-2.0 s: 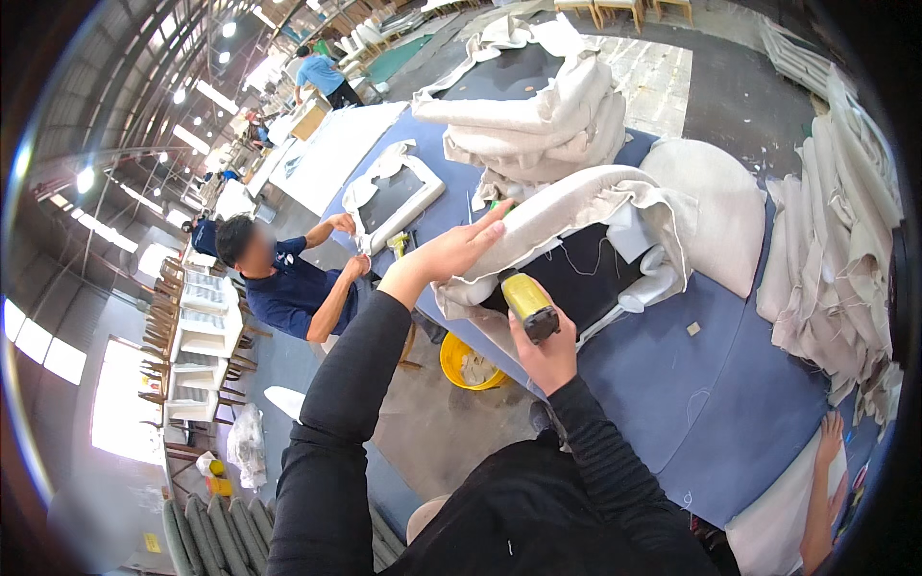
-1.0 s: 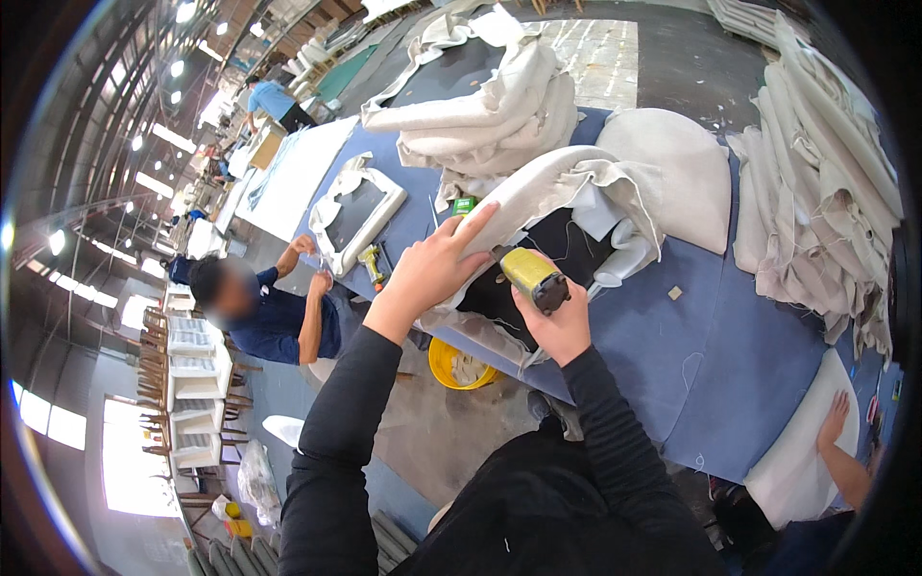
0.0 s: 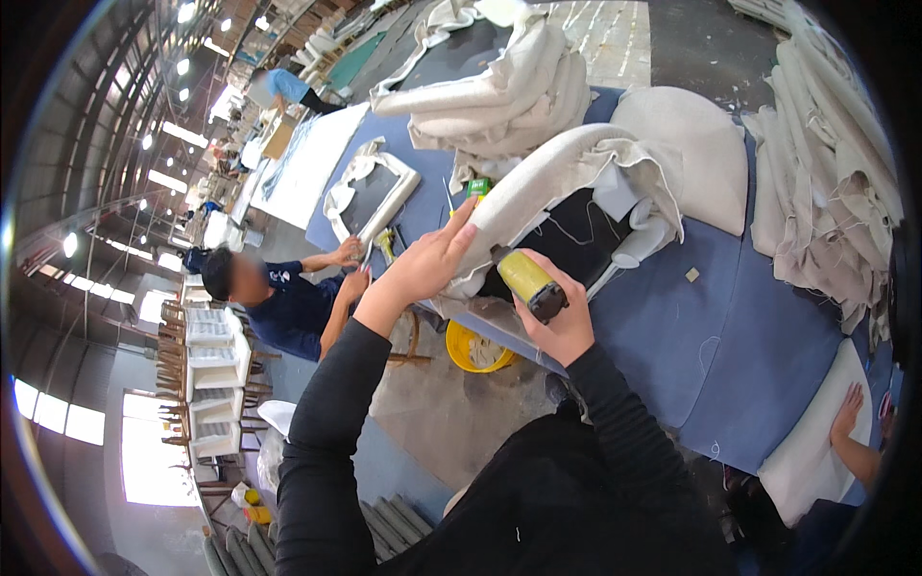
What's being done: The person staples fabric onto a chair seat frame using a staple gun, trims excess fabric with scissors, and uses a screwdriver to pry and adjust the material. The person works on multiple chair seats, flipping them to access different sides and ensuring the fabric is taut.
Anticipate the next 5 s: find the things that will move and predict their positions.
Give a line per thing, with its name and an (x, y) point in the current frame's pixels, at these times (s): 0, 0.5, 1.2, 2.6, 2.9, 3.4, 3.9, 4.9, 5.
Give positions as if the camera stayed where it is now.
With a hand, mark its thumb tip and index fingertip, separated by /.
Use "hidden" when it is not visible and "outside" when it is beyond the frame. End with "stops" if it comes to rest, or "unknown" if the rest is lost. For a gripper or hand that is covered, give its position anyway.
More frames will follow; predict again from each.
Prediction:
beige fabric-covered chair seat: (555, 223) (553, 223) (556, 217) (563, 221) (565, 219) (600, 239) (683, 313) stops
yellow pneumatic staple gun: (529, 284) (520, 286) (524, 295) (522, 323) (510, 322) (711, 431) (853, 426) (693, 471) (672, 474)
left hand: (474, 231)/(472, 206) (472, 269)/(494, 206) (449, 256)/(459, 212) (467, 302)/(458, 237) (468, 304)/(459, 237) (528, 320)/(483, 271) (720, 458)/(759, 376) (469, 234)/(465, 234) (470, 233)/(464, 229)
right hand: (520, 299)/(522, 251) (513, 305)/(516, 255) (505, 314)/(507, 270) (505, 341)/(503, 289) (499, 339)/(495, 287) (698, 437)/(710, 414) unknown

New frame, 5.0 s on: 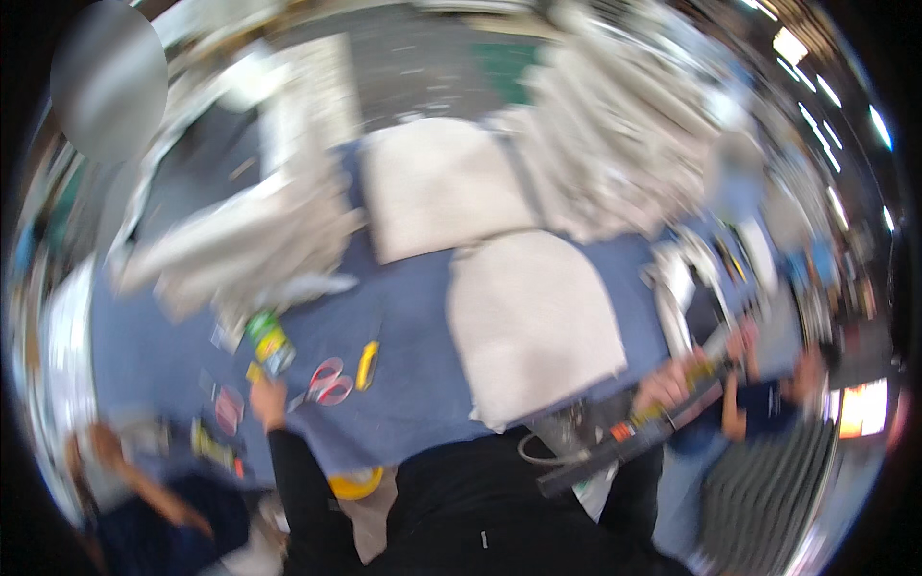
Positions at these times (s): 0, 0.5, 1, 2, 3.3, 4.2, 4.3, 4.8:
beige fabric-covered chair seat: (533, 327) (533, 327) (533, 327) (533, 327) (527, 323) (488, 319) (470, 313) (477, 302)
yellow pneumatic staple gun: (655, 420) (621, 388) (654, 372) (695, 452) (635, 327) stops
strip of metal staples: hidden (615, 410) (660, 379) (721, 457) hidden hidden hidden hidden
long yellow-and-black screwdriver: (370, 353) (370, 353) (370, 353) (370, 353) (370, 353) (369, 340) (361, 345) (433, 330)
left hand: (279, 376)/(269, 374) (583, 428)/(572, 432) (649, 386)/(635, 391) (711, 460)/(706, 456) (480, 371)/(451, 374) (373, 353)/(359, 346) (366, 354)/(353, 350) (441, 351)/(425, 333)
right hand: (722, 390)/(710, 370) (677, 370)/(639, 339) (704, 351)/(671, 333) (718, 469)/(719, 427) (593, 309)/(596, 300) (505, 244)/(503, 230) (475, 238)/(471, 220) (444, 261)/(428, 200)

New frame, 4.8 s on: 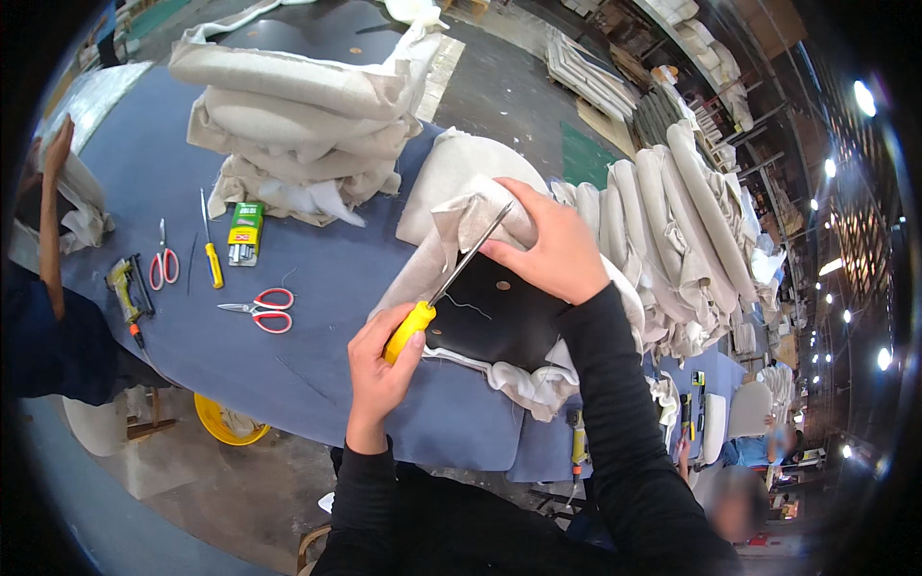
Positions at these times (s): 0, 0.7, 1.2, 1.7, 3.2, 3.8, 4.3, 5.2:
beige fabric-covered chair seat: (497, 295) (494, 285) (486, 279) (479, 280) (477, 312) (556, 376) (569, 364) (552, 368)
long yellow-and-black screwdriver: (435, 298) (456, 316) (425, 304) (426, 317) (413, 348) (321, 333) (438, 427) hidden
left hand: (420, 332)/(414, 305) (441, 352)/(432, 328) (414, 331)/(399, 309) (413, 349)/(399, 329) (392, 371)/(404, 357) (315, 343)/(314, 336) (444, 382)/(458, 323) (454, 385)/(460, 323)
right hand: (485, 241)/(504, 181) (515, 236)/(516, 184) (503, 239)/(494, 189) (502, 237)/(491, 189) (501, 290)/(466, 236) (507, 401)/(518, 358) (480, 397)/(464, 389) (463, 480)/(455, 474)

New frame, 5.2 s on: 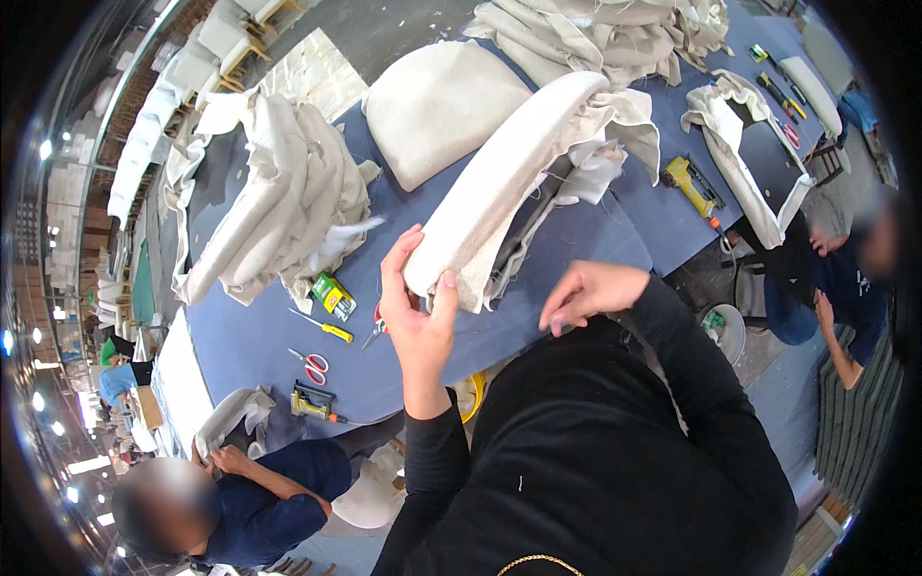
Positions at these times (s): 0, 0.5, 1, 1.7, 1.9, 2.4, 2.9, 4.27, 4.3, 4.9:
beige fabric-covered chair seat: (519, 187) (511, 166) (534, 184) (523, 171) (525, 177) (533, 166) (539, 166) (535, 172) stops
yellow pneumatic staple gun: (693, 187) (693, 187) (684, 183) (560, 288) (567, 287) (582, 293) (582, 293) (588, 313) (588, 313) (581, 323)
left hand: (452, 270)/(417, 233) (466, 251)/(419, 230) (516, 312)/(453, 270) (460, 268)/(428, 211) (467, 279)/(433, 209) (469, 296)/(447, 209) (476, 300)/(454, 210) (472, 316)/(454, 226) (473, 317)/(454, 226) (474, 324)/(454, 225)
right hand: (573, 320)/(567, 318) (688, 242)/(691, 217) (684, 204)/(683, 177) (533, 317)/(516, 267) (544, 316)/(527, 265) (550, 334)/(526, 260) (553, 343)/(529, 258) (557, 359)/(526, 276) (558, 359)/(525, 279) (556, 368)/(517, 289)

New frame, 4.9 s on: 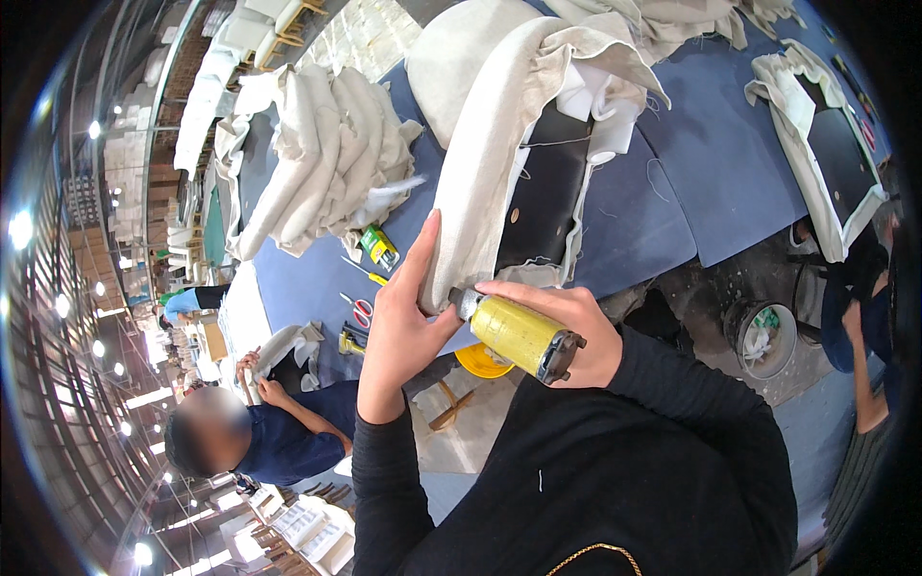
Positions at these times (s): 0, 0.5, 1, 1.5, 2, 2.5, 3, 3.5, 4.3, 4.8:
beige fabric-covered chair seat: (527, 154) (528, 153) (549, 178) (676, 220) (676, 208) (665, 194) (657, 187) (662, 182) (645, 190) (648, 182)
yellow pneumatic staple gun: (520, 336) (521, 345) (679, 210) hidden hidden hidden hidden hidden hidden hidden
left hand: (453, 306)/(435, 211) (451, 305)/(437, 213) (509, 331)/(477, 265) (567, 239)/(554, 234) (589, 250)/(558, 217) (569, 237)/(542, 214) (569, 241)/(541, 216) (583, 237)/(551, 214) (568, 234)/(542, 223) (568, 232)/(541, 224)
right hand: (520, 363)/(481, 283) (513, 377)/(482, 288) (682, 228)/(673, 188) (726, 143)/(747, 104) (754, 198)/(752, 185) (733, 278)/(747, 282) (733, 233)/(741, 243) (759, 146)/(729, 161) (783, 264)/(764, 256) (731, 245)/(750, 236)

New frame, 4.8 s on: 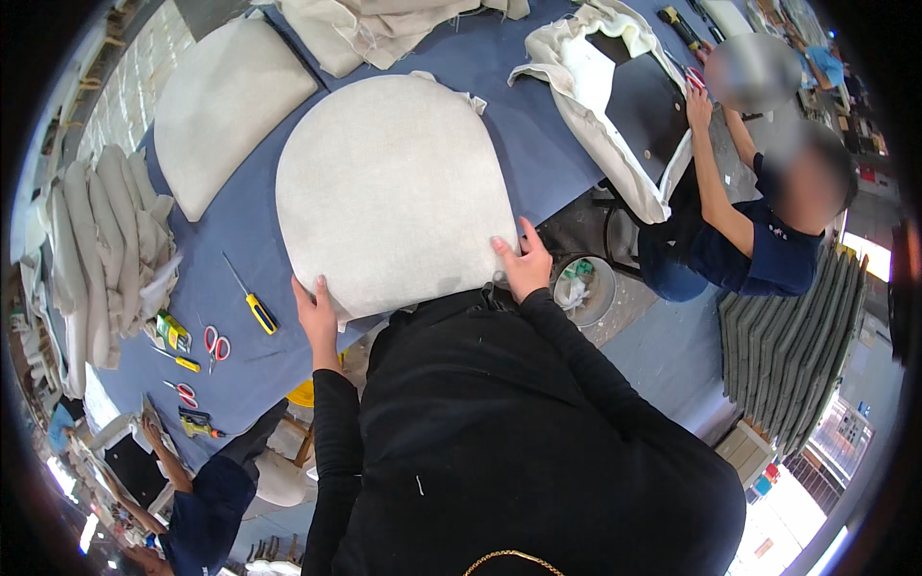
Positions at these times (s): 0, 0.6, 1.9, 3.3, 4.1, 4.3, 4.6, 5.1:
beige fabric-covered chair seat: (392, 199) (396, 199) (390, 202) (228, 280) (238, 224) (253, 220) (250, 241) (256, 243)
yellow pneumatic staple gun: hidden hidden hidden (447, 214) (309, 225) (349, 231) (362, 256) (395, 260)
left hand: (319, 277)/(295, 272) (320, 277)/(300, 271) (298, 242)/(315, 231) (193, 323)/(163, 268) (223, 82)/(234, 123) (274, 80)/(277, 116) (296, 103)/(309, 85) (308, 77)/(319, 103)
right hand: (499, 239)/(525, 218) (558, 223)/(546, 222) (521, 208)/(518, 173) (454, 236)/(450, 209) (307, 254)/(292, 181) (335, 258)/(330, 183) (348, 268)/(348, 203) (367, 252)/(382, 203)

